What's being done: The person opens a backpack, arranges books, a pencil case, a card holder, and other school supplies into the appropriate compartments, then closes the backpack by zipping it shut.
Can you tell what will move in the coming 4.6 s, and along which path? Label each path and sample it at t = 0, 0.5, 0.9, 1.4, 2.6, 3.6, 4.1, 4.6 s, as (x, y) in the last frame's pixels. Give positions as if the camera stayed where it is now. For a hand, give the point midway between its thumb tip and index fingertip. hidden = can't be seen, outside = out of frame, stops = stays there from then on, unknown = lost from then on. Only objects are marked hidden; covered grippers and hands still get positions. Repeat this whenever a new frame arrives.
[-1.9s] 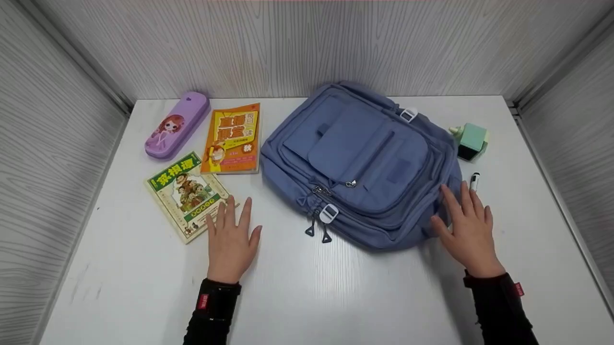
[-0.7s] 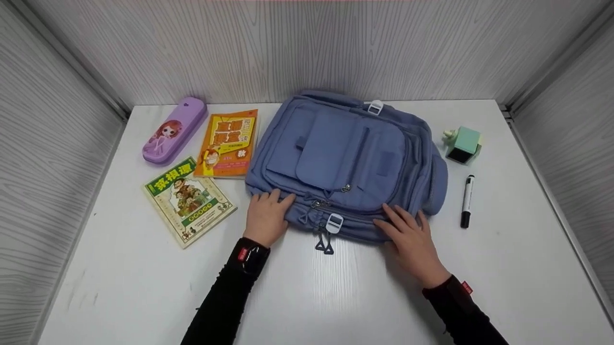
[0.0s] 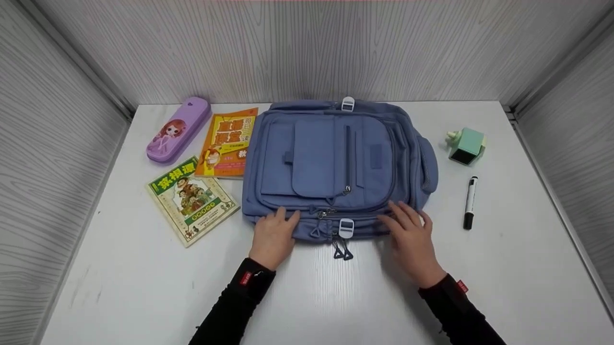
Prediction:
blue backpack: (337, 169) (337, 169) (337, 169) (337, 169) (337, 170) (337, 172) (344, 173) (352, 180)
left hand: (291, 219) (292, 219) (291, 218) (292, 213) (321, 222) (381, 220) (373, 238) (350, 244)
right hand: (381, 220) (344, 246) (347, 247) (372, 243) (428, 227) (427, 228) (435, 221) (440, 215)

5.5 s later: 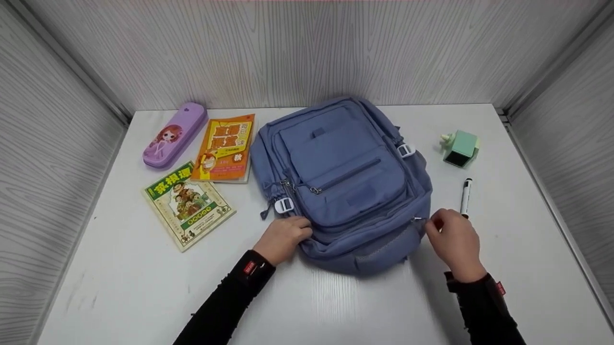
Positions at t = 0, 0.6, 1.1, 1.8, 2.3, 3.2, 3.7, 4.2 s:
left hand: (302, 229) (370, 243) (363, 240) (330, 237) (306, 236) stops
right hand: (427, 219) (426, 220) (423, 220) (428, 215) (426, 192) (415, 169) (402, 177) (359, 225)

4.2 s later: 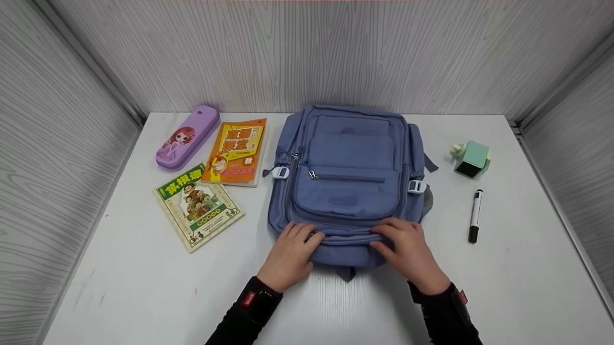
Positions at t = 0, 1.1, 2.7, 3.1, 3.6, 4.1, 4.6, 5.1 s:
green and cream book: (198, 207) (197, 204) (318, 210) (341, 189) hidden hidden hidden hidden
left hand: (310, 241) (193, 229) (280, 213) (309, 179) unknown
right hand: (367, 233) (380, 205) (394, 166) (392, 168) (392, 172) (392, 173) (390, 179) (389, 181)

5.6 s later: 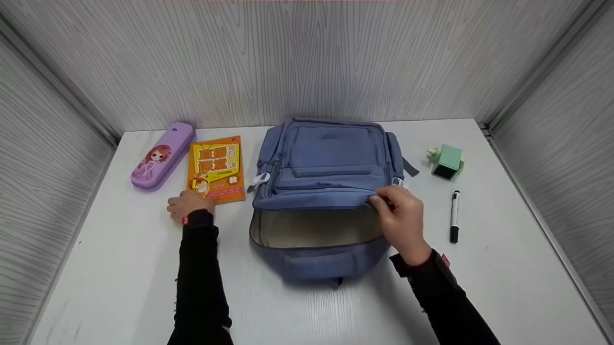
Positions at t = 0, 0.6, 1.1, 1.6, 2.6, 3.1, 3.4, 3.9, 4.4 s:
orange book: (215, 171) (208, 179) (250, 207) (310, 247) hidden hidden hidden hidden hidden
left hand: (195, 195) (176, 189) unknown
right hand: (368, 190) (367, 190) (370, 186) (371, 184) (371, 190) (371, 193) (366, 215) (362, 248) (409, 190)

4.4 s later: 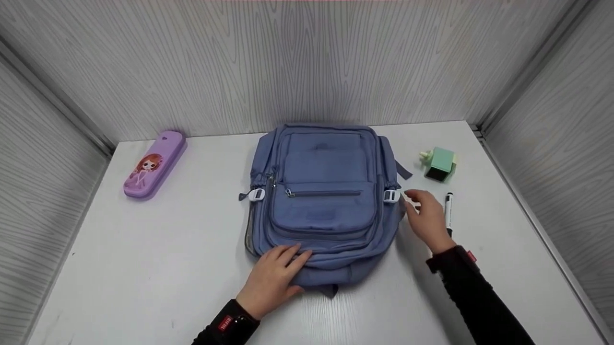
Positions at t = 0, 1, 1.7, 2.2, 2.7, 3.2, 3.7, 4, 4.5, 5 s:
left hand: (304, 266) (303, 262) (303, 260) (303, 260) (302, 260) (334, 273) (329, 271) (309, 269) (250, 261) (305, 270)
right hand: (401, 193) (403, 200) (394, 243) (354, 265) (333, 269) (370, 245) (355, 247) (359, 248) (375, 242) (370, 245)

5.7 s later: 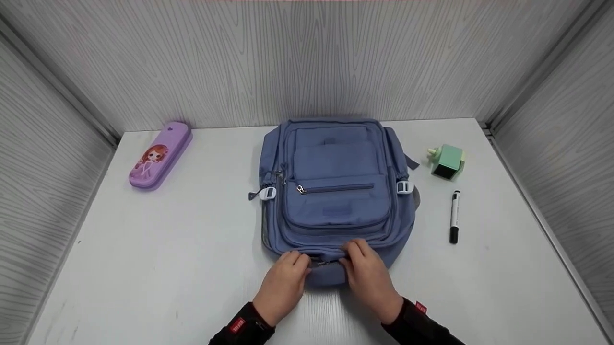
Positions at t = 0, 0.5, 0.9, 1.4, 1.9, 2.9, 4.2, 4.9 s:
blue backpack: (337, 201) (338, 204) (339, 206) (338, 208) (339, 207) (339, 207) (338, 207) (321, 195)
left hand: (305, 263) (260, 256) (248, 229) (246, 198) (249, 186) (280, 218) (265, 175) (252, 214)
right hand: (337, 249) (348, 253) (352, 256) (352, 258) (351, 259) (359, 258) (346, 257) (380, 226)

